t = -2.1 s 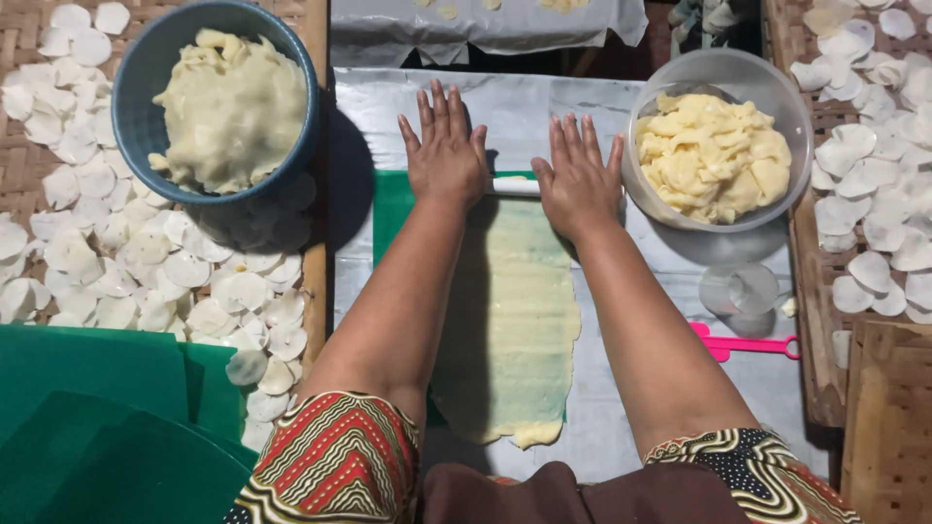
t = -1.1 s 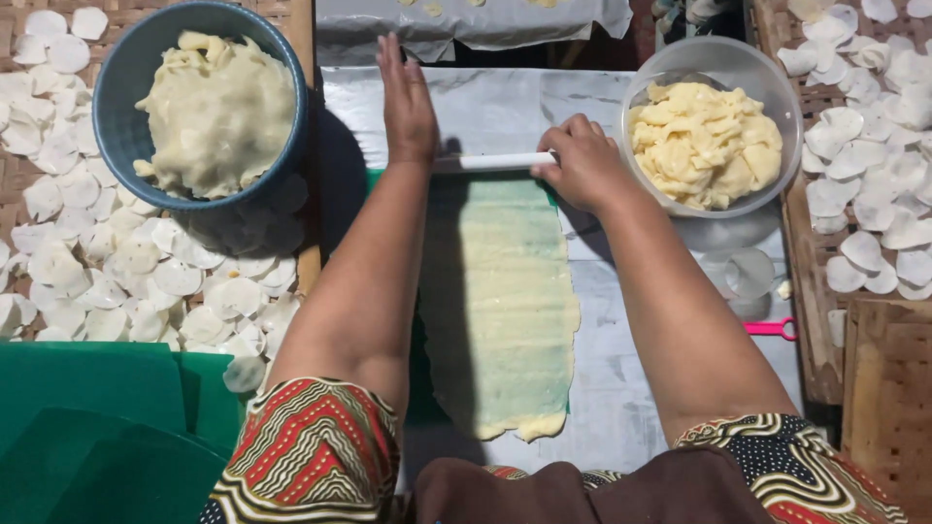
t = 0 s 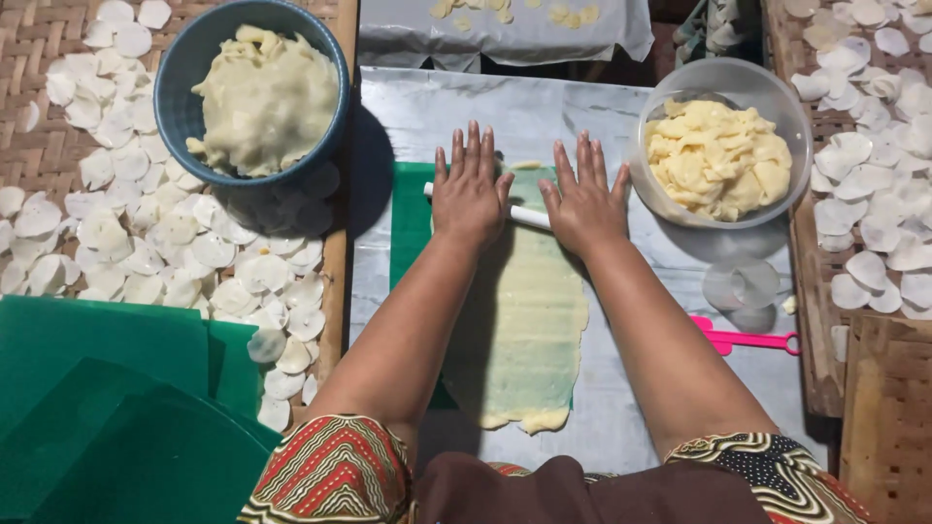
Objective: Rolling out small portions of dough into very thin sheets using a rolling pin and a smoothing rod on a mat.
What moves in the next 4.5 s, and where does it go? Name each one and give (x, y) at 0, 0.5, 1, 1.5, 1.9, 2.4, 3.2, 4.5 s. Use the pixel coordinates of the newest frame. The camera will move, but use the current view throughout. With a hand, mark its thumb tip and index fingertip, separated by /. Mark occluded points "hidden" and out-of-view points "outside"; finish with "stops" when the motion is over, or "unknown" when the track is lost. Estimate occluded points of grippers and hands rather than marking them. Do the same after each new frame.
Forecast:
white rolling pin: (517, 213) (506, 205) (509, 208) (515, 223) (523, 200) (532, 182) (529, 172) (525, 235)
small dough scrap: hidden (471, 162) (542, 108) (562, 199) (563, 193) hidden hidden hidden
left hand: (513, 176)/(488, 134) (489, 212)/(490, 190) (484, 209)/(487, 192) (491, 231)/(492, 212) (502, 204)/(501, 189) (501, 153)/(481, 110) (486, 133)/(460, 97) (483, 231)/(461, 186)
right hand: (542, 180)/(559, 146) (480, 170)/(482, 157) (548, 116)/(562, 99) (574, 202)/(577, 213) (587, 184)/(593, 186) (553, 149)/(576, 107) (558, 170)/(586, 136) (557, 266)/(580, 223)

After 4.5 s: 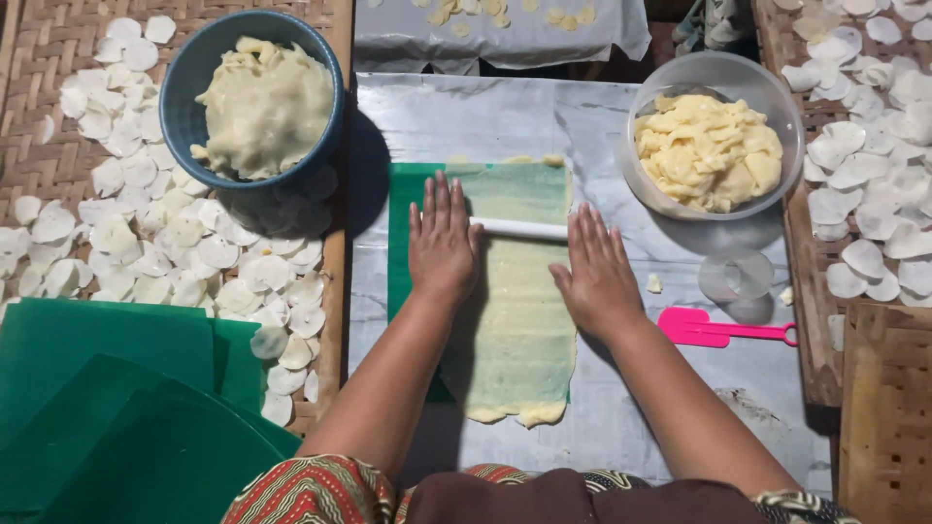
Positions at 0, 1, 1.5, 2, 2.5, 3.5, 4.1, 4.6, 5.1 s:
white rolling pin: (520, 230) (516, 283) (521, 312) (522, 349) (523, 385) (519, 449) (601, 382) (628, 366) (665, 371)
left hand: (478, 227)/(456, 183) (467, 241)/(447, 197) (475, 250)/(455, 210) (474, 344)/(459, 301) (467, 363)/(449, 321) (476, 447)/(454, 404) (425, 379)/(396, 339) (487, 354)/(469, 309) (713, 201)/(766, 108)
right hand: (552, 260)/(575, 218) (563, 260)/(581, 213) (568, 263)/(586, 225) (566, 339)/(590, 300) (580, 373)/(589, 331) (564, 457)/(573, 419) (630, 445)/(643, 431) (675, 375)/(683, 378) (748, 178)/(768, 137)

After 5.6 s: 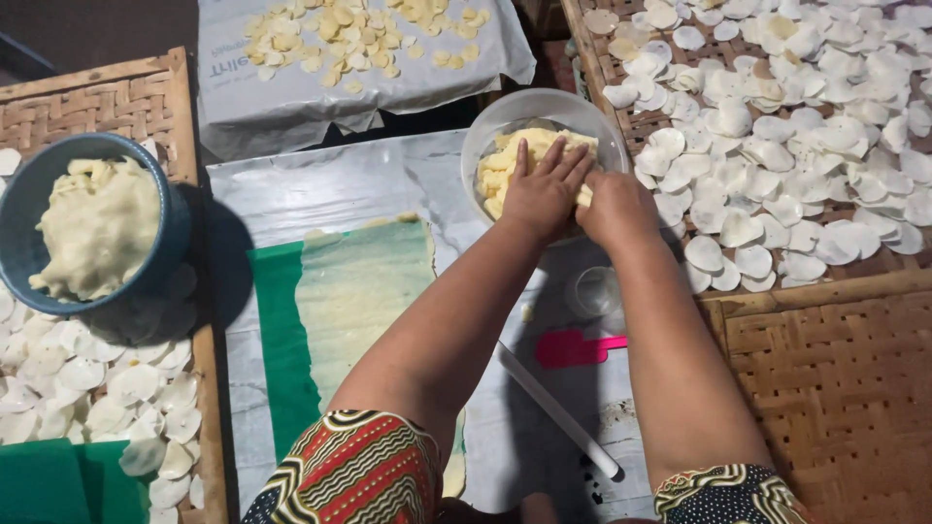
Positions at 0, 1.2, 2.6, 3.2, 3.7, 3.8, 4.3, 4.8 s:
white rolling pin: (550, 405) (550, 405) (350, 424) (327, 422) (332, 414) (331, 420) (330, 441) (330, 451)
lump of pale yellow dough: (585, 194) (396, 396) (288, 435) (304, 417) (305, 408) (306, 416) stops
left hand: (576, 207)/(591, 157) (378, 359)/(380, 310) (195, 393)/(185, 358) (283, 394)/(246, 355) (282, 395)/(253, 352) (277, 380)/(247, 339) (281, 399)/(250, 361) (281, 426)/(254, 385)
right hand: (584, 209)/(593, 198) (376, 381)/(379, 319) (369, 423)/(346, 407) (360, 415)/(367, 363) (355, 420)/(380, 369) (360, 391)/(386, 348) (361, 412)/(378, 363) (368, 435)/(382, 383)

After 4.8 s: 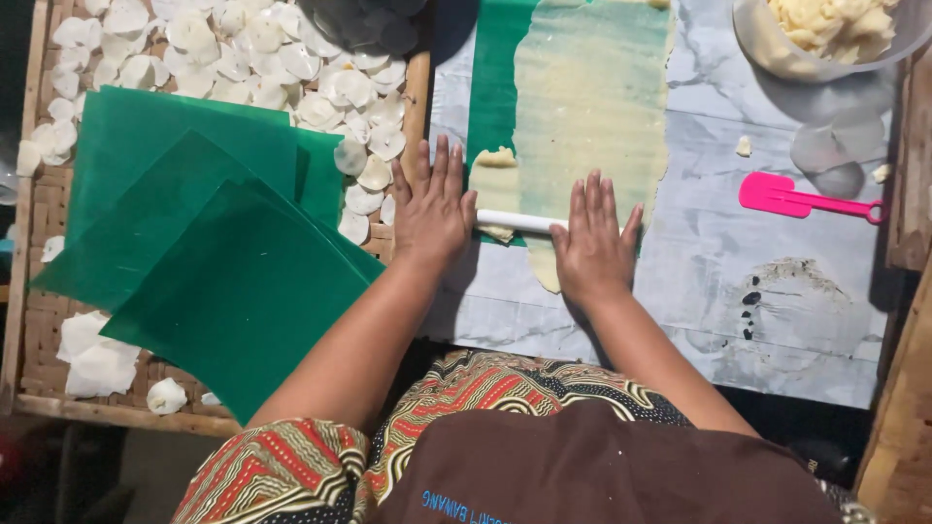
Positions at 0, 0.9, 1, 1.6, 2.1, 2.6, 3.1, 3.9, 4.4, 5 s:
white rolling pin: (524, 223) (530, 238) (527, 236) (522, 204) (521, 176) (524, 143) (528, 161) (531, 112) (517, 129) (525, 83)
left hand: (474, 190)/(453, 145) (475, 232)/(457, 186) (470, 234)/(451, 188) (478, 175)/(456, 138) (463, 101)/(438, 53) (483, 79)/(457, 33) (479, 119)/(452, 71) (489, 39)/outside (462, 92)/(431, 49) (468, 96)/(464, 48)
right hand: (552, 225)/(578, 181) (551, 247)/(581, 203) (550, 248)/(582, 203) (544, 196)/(574, 158) (555, 132)/(584, 89) (564, 100)/(590, 54) (550, 161)/(579, 114) (543, 60)/(587, 9) (543, 110)/(587, 63) (575, 113)/(562, 88)

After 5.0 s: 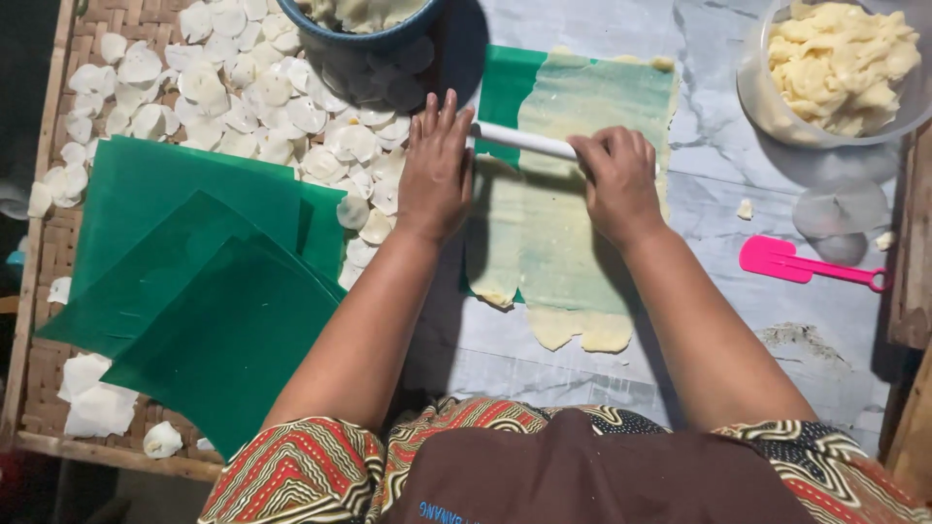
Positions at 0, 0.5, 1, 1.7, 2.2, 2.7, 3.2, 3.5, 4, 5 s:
white rolling pin: (530, 143) (541, 172) (525, 138) (540, 220) (547, 254) (545, 278) (542, 309) (538, 309) (661, 288) (661, 288)
pink plastic spatula: (811, 266) (811, 266) (811, 266) (811, 266) (811, 266) (811, 266) (811, 266) (811, 266) (811, 266) (746, 279)
left hand: (474, 152)/(471, 108) (499, 126)/(476, 86) (476, 82)/(461, 46) (488, 162)/(463, 118) (486, 211)/(470, 159) (499, 238)/(484, 192) (494, 319)/(484, 273) (491, 323)/(479, 283) (508, 351)/(506, 312) (501, 357)/(499, 322)
right hand: (580, 169)/(568, 146) (570, 153)/(593, 115) (590, 142)/(598, 125) (590, 197)/(601, 168) (599, 208)/(629, 168) (597, 241)/(616, 200) (585, 324)/(596, 281) (592, 328)/(598, 311) (733, 298)/(743, 285) (747, 284)/(757, 248)

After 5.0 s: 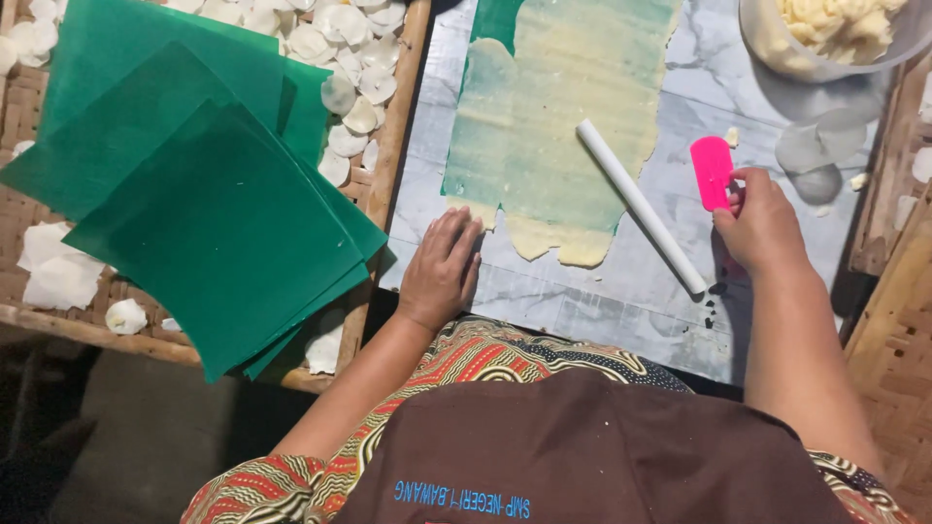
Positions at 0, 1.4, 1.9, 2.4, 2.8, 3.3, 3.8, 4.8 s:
white rolling pin: (641, 208) (641, 208) (641, 208) (641, 208) (629, 195) (629, 212) (637, 106) (542, 57)
pink plastic spatula: (722, 208) (752, 218) (753, 201) stops
wad of dough trimmings: (556, 242) (556, 242) (560, 244) (539, 214) (491, 94) (512, 64) (519, 48) (507, 51)
left hand: (476, 257)/(477, 219) (473, 232)/(479, 219) (544, 258)/(533, 236) (526, 216)/(527, 211) (499, 111)/(486, 88) (498, 49)/(510, 38) (511, 52)/outside (491, 3)/outside
right hand: (724, 215)/(737, 179) (741, 218)/(747, 207) (583, 263)/(584, 252) (555, 234)/(549, 227) (625, 204)/(644, 190) (635, 238)/(650, 213) (649, 133)/(663, 118) (548, 34)/outside

